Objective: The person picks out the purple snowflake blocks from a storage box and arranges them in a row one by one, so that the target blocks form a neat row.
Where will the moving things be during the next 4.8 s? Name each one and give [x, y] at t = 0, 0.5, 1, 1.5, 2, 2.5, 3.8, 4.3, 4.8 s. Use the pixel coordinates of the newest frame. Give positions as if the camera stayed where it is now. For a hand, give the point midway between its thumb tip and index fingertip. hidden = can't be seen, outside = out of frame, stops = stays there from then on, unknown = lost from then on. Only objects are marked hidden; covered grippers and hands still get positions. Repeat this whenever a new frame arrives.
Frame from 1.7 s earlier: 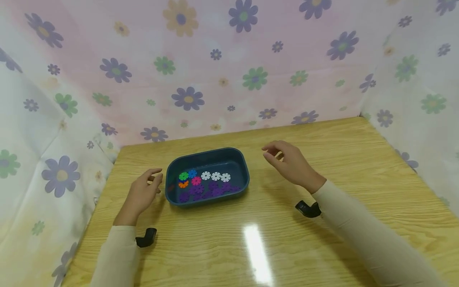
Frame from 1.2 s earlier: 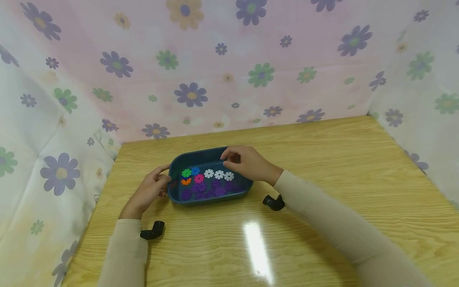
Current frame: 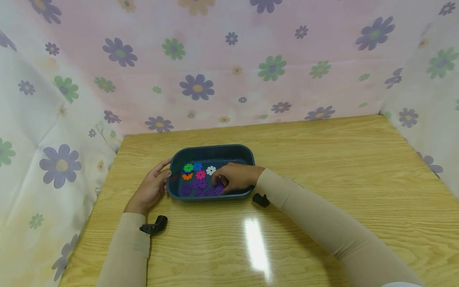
purple snowflake block: hidden hidden [223, 184] [238, 166] [267, 159] [267, 174] [264, 177] stops
left hand: [176, 164] [177, 165] [176, 168] [176, 171] stops
right hand: [221, 192] [224, 193] [224, 192] [245, 166] [273, 158] [273, 173] [271, 174] [260, 164] [228, 185]

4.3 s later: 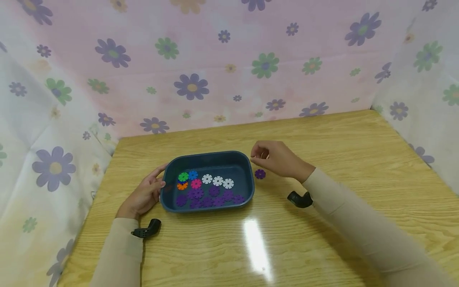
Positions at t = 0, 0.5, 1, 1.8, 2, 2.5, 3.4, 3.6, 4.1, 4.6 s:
purple snowflake block: [214, 191] [214, 191] [214, 190] [214, 189] [214, 188] [214, 182] [240, 171] [248, 163] [263, 157] [269, 163]
right hand: [256, 161] [225, 182] [214, 192] [217, 192] [217, 192] [213, 188] [245, 173] [256, 165] [269, 157] [274, 163]

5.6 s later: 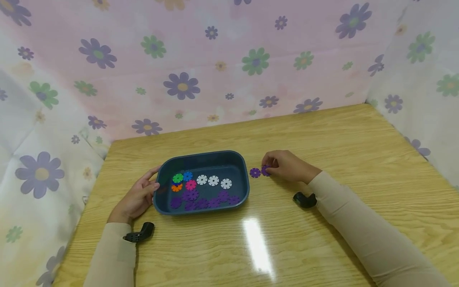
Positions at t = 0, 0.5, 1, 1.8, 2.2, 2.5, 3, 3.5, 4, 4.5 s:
purple snowflake block: [192, 195] [192, 195] [192, 195] [192, 195] [192, 195] [192, 195] [190, 193] [190, 191] [193, 185] [213, 173]
right hand: [269, 169] [269, 168] [263, 165] [225, 183] [211, 190] [198, 194] [191, 194] [193, 194] [194, 188] [215, 176]

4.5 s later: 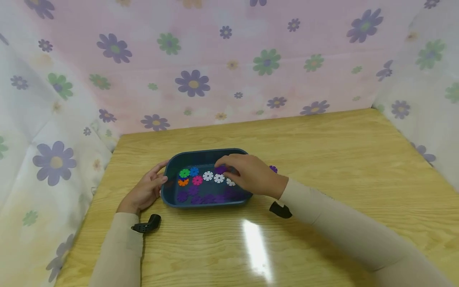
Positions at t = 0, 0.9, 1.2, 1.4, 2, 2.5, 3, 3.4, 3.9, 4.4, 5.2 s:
purple snowflake block: [221, 170] [278, 151] [281, 157] [281, 161] [283, 168] stops
right hand: [224, 173] [282, 152] [284, 156] [285, 161] [286, 169] [287, 169] [286, 164] [262, 151] [195, 171] [182, 196] [184, 198]

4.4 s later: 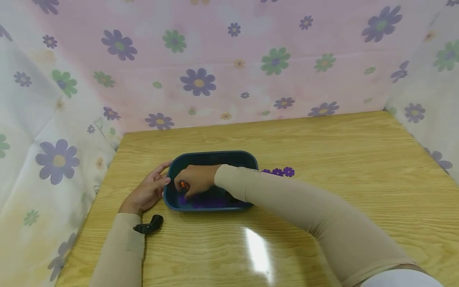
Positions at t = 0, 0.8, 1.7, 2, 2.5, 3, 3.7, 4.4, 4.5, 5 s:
purple snowflake block: [182, 199] [183, 198] [189, 184] [211, 158] [282, 134] [298, 147] [301, 166] [302, 171] stops
right hand: [185, 198] [187, 200] [193, 185] [215, 157] [289, 135] [305, 147] [308, 165] [307, 170] [307, 169] [308, 165]

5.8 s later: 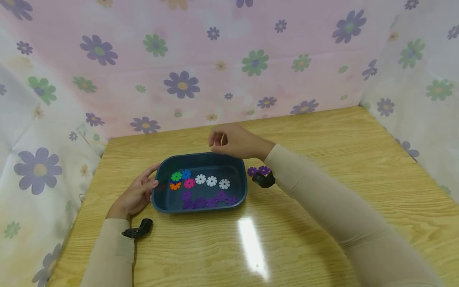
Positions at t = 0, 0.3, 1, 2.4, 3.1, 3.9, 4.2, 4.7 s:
purple snowflake block: [186, 196] [186, 196] [186, 196] [190, 188] [195, 184] [247, 138] [277, 142] [291, 146]
right hand: [215, 149] [190, 170] [189, 197] [194, 189] [198, 183] [253, 138] [284, 141] [296, 145]

